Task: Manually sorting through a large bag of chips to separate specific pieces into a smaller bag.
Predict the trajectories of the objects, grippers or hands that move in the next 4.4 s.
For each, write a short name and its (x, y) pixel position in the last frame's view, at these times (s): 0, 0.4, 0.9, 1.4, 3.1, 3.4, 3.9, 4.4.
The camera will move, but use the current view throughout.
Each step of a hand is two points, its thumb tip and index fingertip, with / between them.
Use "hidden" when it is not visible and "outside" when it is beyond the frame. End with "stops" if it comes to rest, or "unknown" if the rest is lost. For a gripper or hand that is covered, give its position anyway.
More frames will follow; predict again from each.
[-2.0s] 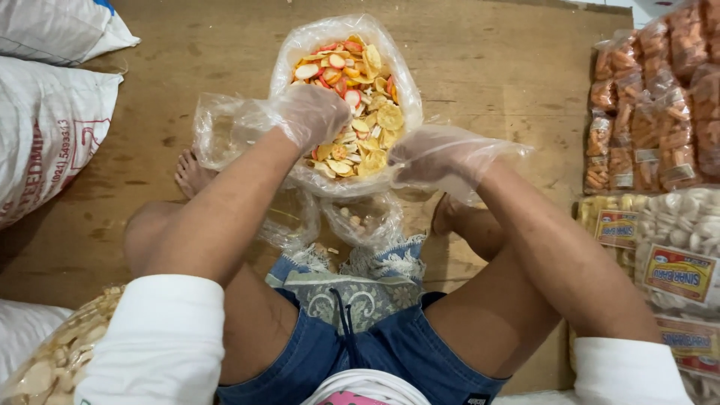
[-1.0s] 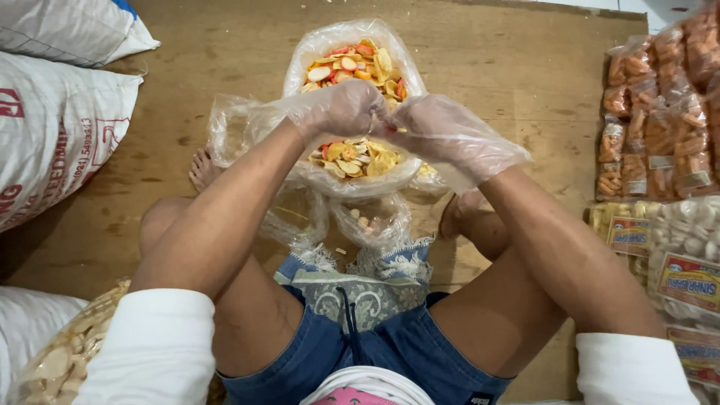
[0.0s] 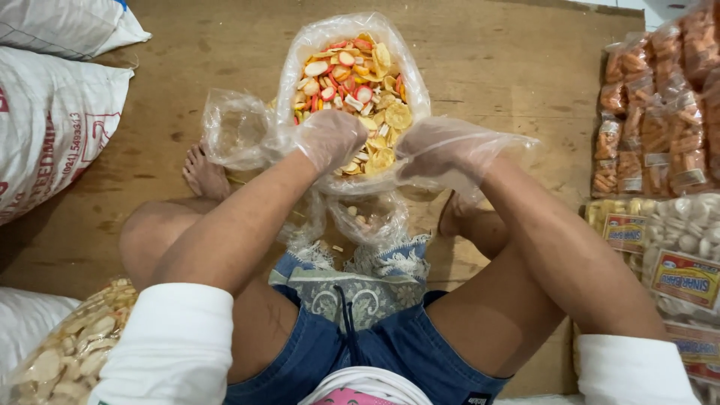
left hand: (349, 137)/(346, 142) (381, 142)/(379, 134) (327, 123)/(324, 124) (290, 111)/(289, 117) (348, 138)/(340, 136) (306, 120)/(298, 126) (310, 120)/(299, 120) (307, 104)/(304, 114)
right hand: (402, 178)/(406, 161) (397, 151)/(404, 137) (396, 181)/(402, 179) (406, 190)/(406, 185) (384, 155)/(395, 154) (398, 195)/(404, 185) (399, 189)/(404, 175) (397, 175)/(404, 169)

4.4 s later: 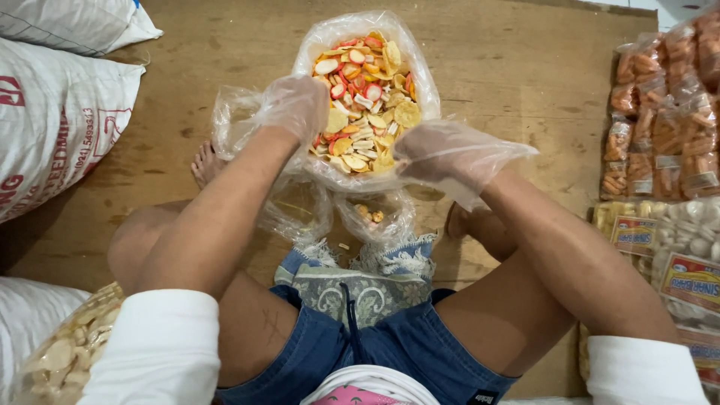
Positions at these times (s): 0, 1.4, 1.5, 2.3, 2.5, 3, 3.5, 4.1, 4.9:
left hand: (313, 102)/(309, 112) (323, 127)/(321, 119) (333, 130)/(327, 117) (355, 130)/(354, 127) (342, 136)/(337, 127) (380, 138)/(372, 134) (348, 131)/(352, 129) (339, 123)/(339, 127) (374, 141)/(377, 129)
right hand: (403, 174)/(409, 168) (398, 182)/(412, 172) (397, 183)/(412, 172) (398, 181)/(409, 173) (398, 182)/(409, 173) (390, 147)/(412, 149) (403, 175)/(416, 178) (406, 191)/(409, 179) (389, 140)/(410, 150)

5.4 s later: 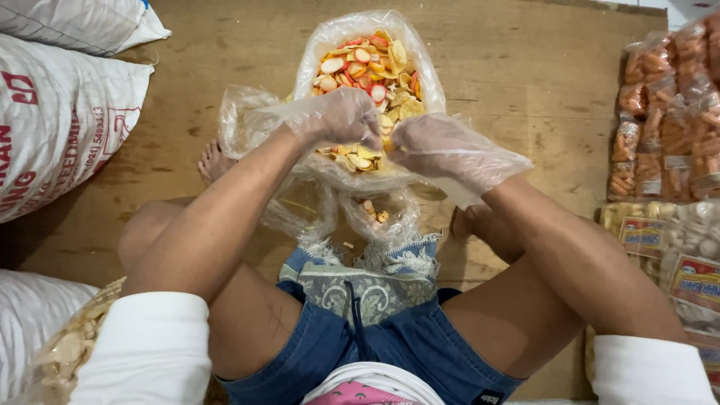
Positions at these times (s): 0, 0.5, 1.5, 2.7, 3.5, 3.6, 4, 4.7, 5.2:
left hand: (370, 147)/(372, 141) (316, 132)/(316, 134) (353, 136)/(350, 132) (356, 135)/(355, 134) (353, 144)/(348, 143) (345, 139)/(342, 138) (347, 118)/(347, 120) (374, 103)/(369, 106) (391, 128)/(381, 127)
right hand: (393, 158)/(401, 158) (408, 199)/(418, 186) (398, 166)/(405, 165) (386, 149)/(405, 137) (410, 188)/(409, 177) (419, 197)/(413, 181) (419, 186)/(425, 159) (414, 180)/(417, 164) (400, 140)/(417, 138)

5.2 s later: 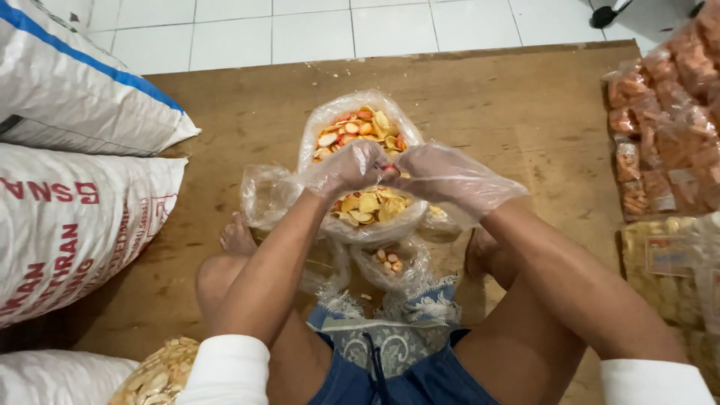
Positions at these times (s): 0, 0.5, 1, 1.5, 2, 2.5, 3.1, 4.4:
red-rimmed white chip: (389, 170) (382, 171) (377, 161) (377, 161) (374, 162) (387, 194) hidden hidden
left hand: (389, 180)/(381, 181) (379, 178)/(379, 180) (374, 174)/(373, 175) (378, 171)/(373, 171) (375, 171)/(373, 175) (377, 167)/(360, 179) (335, 206)/(330, 206) (375, 178)/(366, 184)
right hand: (396, 191)/(412, 187) (389, 182)/(399, 185) (387, 174)/(384, 175) (378, 176)/(381, 183) (377, 173)/(379, 172) (393, 196)/(392, 196) (417, 232)/(417, 221) (387, 193)/(396, 194)

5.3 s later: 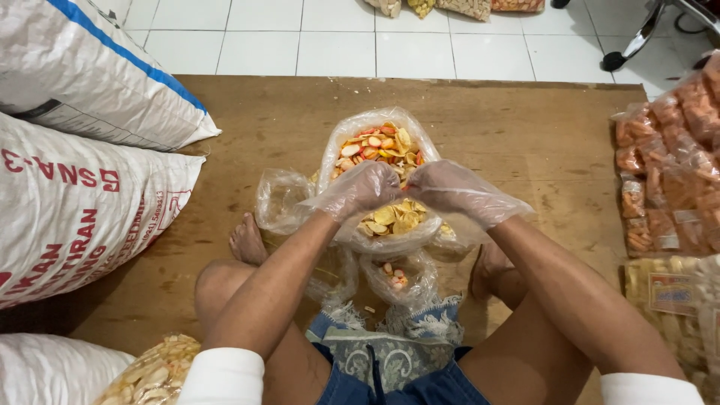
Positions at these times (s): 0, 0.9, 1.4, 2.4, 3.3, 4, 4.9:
orange-red chip: (404, 189) (417, 229) hidden hidden hidden hidden hidden
left hand: (402, 195)/(390, 198) (371, 180)/(369, 185) (372, 177)/(371, 179) (386, 178)/(381, 182) (379, 176)/(378, 181) (381, 173)/(379, 178) (395, 171)/(392, 173)
right hand: (407, 197)/(410, 201) (419, 233)/(418, 228) (420, 238)/(422, 229) (416, 217)/(425, 211) (413, 221)/(418, 220) (424, 244)/(420, 229) (414, 195)/(419, 187)

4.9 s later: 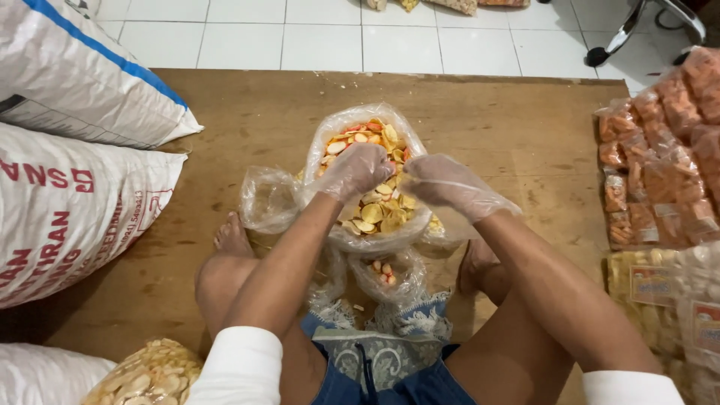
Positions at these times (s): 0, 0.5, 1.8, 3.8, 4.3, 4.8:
small round pink and white chip: hidden (393, 185) (413, 283) (413, 283) (410, 273) (411, 270)
left hand: (386, 168)/(383, 170) (380, 187)/(377, 189) (370, 173)/(367, 175) (340, 203)/(335, 201) stops
right hand: (406, 192)/(410, 184) (397, 197)/(403, 202) (400, 204)/(404, 194) (429, 263)/(430, 256) (414, 290)/(413, 287) (421, 276)/(421, 279)

